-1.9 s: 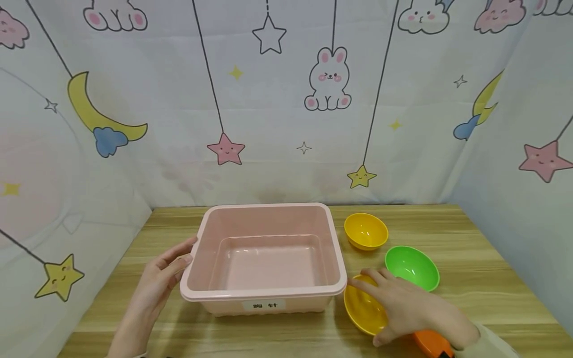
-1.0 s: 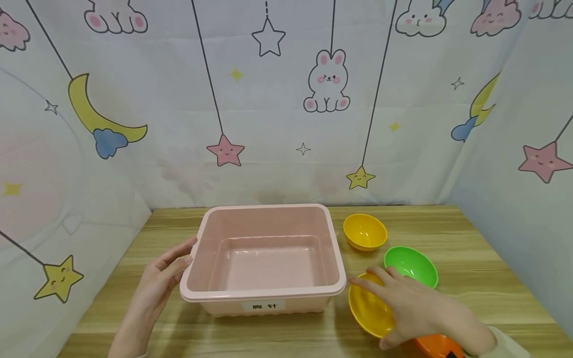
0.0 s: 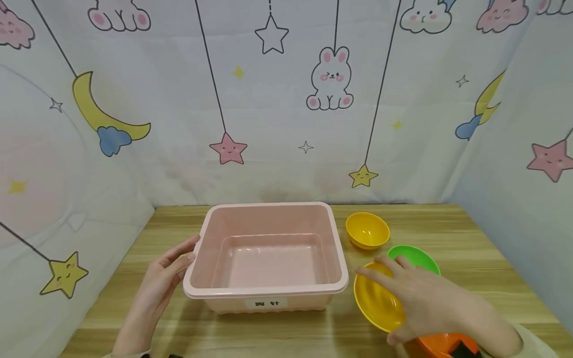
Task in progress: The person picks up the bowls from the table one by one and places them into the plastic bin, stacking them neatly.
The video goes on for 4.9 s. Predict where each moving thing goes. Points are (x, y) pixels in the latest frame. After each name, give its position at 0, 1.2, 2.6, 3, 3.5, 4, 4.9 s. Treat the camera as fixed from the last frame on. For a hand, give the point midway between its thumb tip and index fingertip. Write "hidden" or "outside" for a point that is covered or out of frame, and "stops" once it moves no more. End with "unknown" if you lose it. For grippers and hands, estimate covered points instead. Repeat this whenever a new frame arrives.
yellow plastic bowl: (381, 297) (373, 265) (340, 234) (325, 229) (308, 226) (290, 221) (261, 224)
right hand: (363, 300) (353, 269) (323, 236) (310, 231) (292, 231) (276, 226) (249, 230)

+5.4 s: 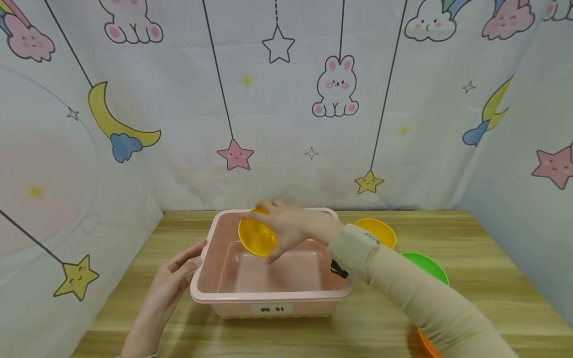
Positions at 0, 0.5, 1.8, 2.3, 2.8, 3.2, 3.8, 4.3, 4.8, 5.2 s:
yellow plastic bowl: (260, 233) (256, 241) (255, 257) (256, 263) stops
right hand: (249, 238) (245, 248) (243, 263) (245, 268) (245, 271) (243, 270) (243, 264) (249, 255) (254, 249) (256, 246)

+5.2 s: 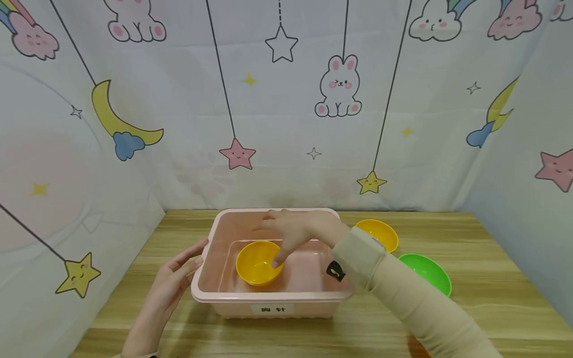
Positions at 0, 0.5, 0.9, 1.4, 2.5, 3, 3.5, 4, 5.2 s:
right hand: (258, 246) (264, 242) (268, 240) (270, 238) (301, 242) (321, 243) (340, 254) (351, 264) (377, 290)

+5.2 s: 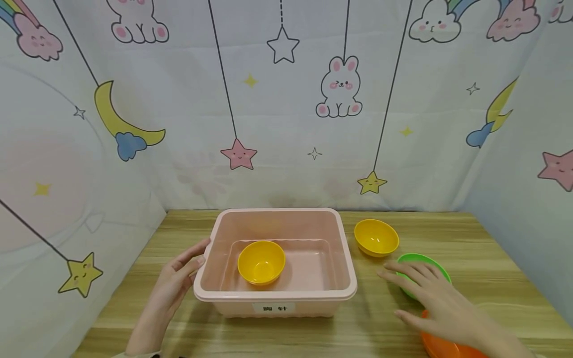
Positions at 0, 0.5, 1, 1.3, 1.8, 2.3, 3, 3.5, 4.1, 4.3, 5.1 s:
right hand: (378, 288) (389, 301) (399, 311) (401, 318) (409, 325) (413, 329) (417, 337) stops

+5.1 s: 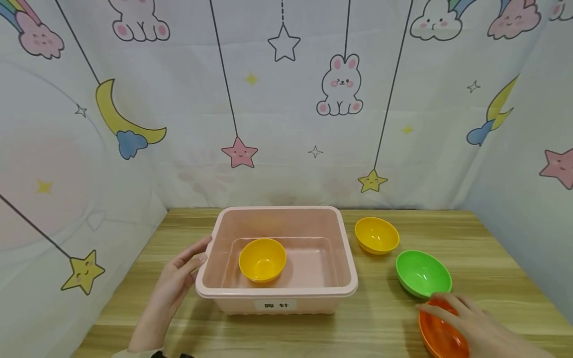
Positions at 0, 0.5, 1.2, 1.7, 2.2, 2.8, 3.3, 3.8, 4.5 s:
orange plastic bowl: (449, 331) (442, 325) (430, 312) (419, 298) (407, 286) (389, 276) (373, 267) (350, 254) (328, 245)
right hand: (415, 333) (410, 330) (400, 317) (391, 305) (381, 294) (365, 283) (349, 276) (329, 263) (310, 254)

